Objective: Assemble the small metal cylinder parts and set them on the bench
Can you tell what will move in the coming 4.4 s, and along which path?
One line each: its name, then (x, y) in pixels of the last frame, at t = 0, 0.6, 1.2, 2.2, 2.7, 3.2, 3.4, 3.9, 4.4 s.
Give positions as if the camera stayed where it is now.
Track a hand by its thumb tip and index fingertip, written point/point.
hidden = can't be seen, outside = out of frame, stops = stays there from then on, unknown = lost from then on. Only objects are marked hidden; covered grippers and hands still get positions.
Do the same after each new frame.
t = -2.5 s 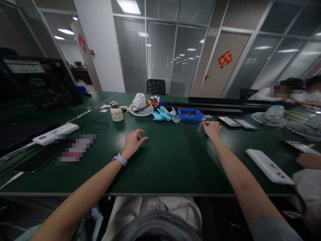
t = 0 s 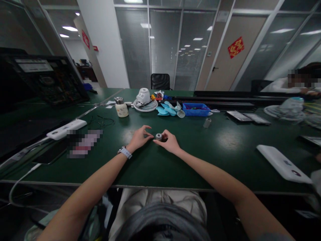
small silver metal cylinder: (159, 137) (165, 134) (168, 133) (171, 133) (171, 134) (170, 134) (166, 136) stops
right hand: (155, 141)/(161, 138) (165, 131)/(164, 131) (171, 128)/(167, 129) (173, 129)/(166, 129) (172, 128)/(167, 129) (168, 130)/(167, 129) (164, 136)/(164, 131) (164, 137)/(163, 132) (162, 141)/(166, 134)

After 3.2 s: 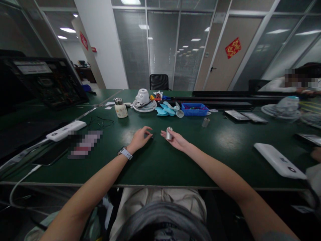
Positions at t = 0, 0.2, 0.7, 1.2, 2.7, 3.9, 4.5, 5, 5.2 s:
small silver metal cylinder: (169, 134) (165, 135) (164, 136) (165, 135) (170, 132) (168, 134) (172, 132) (194, 121) (216, 123)
right hand: (167, 130)/(166, 129) (163, 135)/(164, 131) (164, 137)/(162, 132) (162, 141)/(165, 134) (169, 129)/(166, 128) (164, 138)/(164, 129) (175, 128)/(170, 126) (190, 120)/(195, 115) (212, 120)/(218, 116)

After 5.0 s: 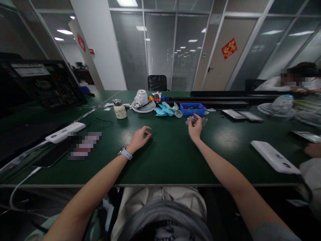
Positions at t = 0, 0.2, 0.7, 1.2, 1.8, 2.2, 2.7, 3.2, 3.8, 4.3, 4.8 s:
small silver metal cylinder: (192, 120) (213, 122) (216, 124) stops
small silver metal cylinder: (204, 122) (204, 122) (204, 122) (204, 122) (204, 122) (204, 122) (204, 122) (202, 122) (158, 137) (160, 138) (159, 139)
small dark screw: hidden hidden (151, 138) hidden hidden hidden hidden hidden hidden hidden (154, 131)
left hand: (151, 135)/(151, 130) (151, 135)/(151, 130) (147, 133)/(149, 128) (144, 131)/(145, 127) (146, 132)/(147, 128) (145, 133)/(147, 128) (145, 133)/(147, 128) (146, 132)/(147, 128) (157, 135)/(153, 125) (158, 137)/(157, 130) (153, 131)/(150, 128)
right hand: (189, 120)/(193, 115) (210, 119)/(216, 115) (214, 122)/(223, 116) (151, 139)/(152, 136) (215, 115)/(215, 116) (220, 120)/(220, 120) (214, 119)/(219, 117) (197, 121)/(201, 121) (156, 141)/(160, 136) stops

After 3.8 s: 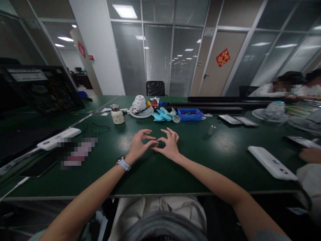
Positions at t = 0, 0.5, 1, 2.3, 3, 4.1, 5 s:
left hand: (155, 141)/(150, 131) (156, 143)/(155, 137) (151, 138)/(147, 134) (146, 143)/(148, 136) stops
right hand: (153, 147)/(157, 143) (154, 148)/(159, 144) (153, 150)/(158, 144) (154, 150)/(156, 144) (155, 150)/(156, 144) (158, 145)/(158, 139) (160, 143)/(160, 139)

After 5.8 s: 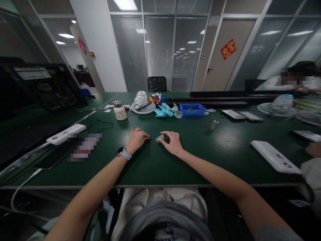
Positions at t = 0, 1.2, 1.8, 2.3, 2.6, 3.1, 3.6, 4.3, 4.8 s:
small silver metal cylinder: (160, 139) (161, 138) (198, 123) (208, 124) stops
left hand: (148, 138)/(150, 138) (150, 138)/(150, 134) (151, 139)/(150, 134) (151, 138)/(150, 134) (145, 131)/(145, 130) (140, 131)/(143, 129) stops
right hand: (160, 139)/(161, 133) (158, 143)/(159, 135) (193, 125)/(197, 123) (203, 125)/(212, 120) (169, 129)/(169, 123) (146, 144)/(145, 138) (202, 120)/(205, 115) (207, 122)/(209, 119) (212, 121)/(211, 118)

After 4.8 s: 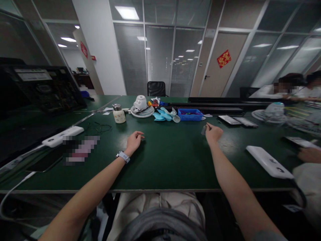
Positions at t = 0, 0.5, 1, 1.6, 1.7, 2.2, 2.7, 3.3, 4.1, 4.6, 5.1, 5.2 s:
small silver metal cylinder: hidden hidden hidden hidden (211, 128) (211, 129) (160, 137) (158, 140) (157, 140) (171, 135) (214, 132) (214, 132)
left hand: (140, 136)/(143, 134) (140, 135)/(143, 134) (141, 136)/(144, 135) (142, 136)/(144, 135) (142, 136)/(144, 136) (142, 136)/(144, 135) (153, 137)/(154, 133) (156, 136)/(157, 135) (146, 136)/(145, 135) (139, 134)/(143, 139) stops
right hand: (209, 126)/(208, 123) (208, 125)/(207, 123) (204, 127)/(207, 124) (203, 127)/(215, 121) (204, 127)/(217, 123) (206, 130)/(212, 127) (157, 142)/(158, 134) (154, 145)/(159, 141) (154, 146)/(159, 141) (166, 137)/(171, 136) (209, 133)/(216, 131) (209, 132)/(219, 130)

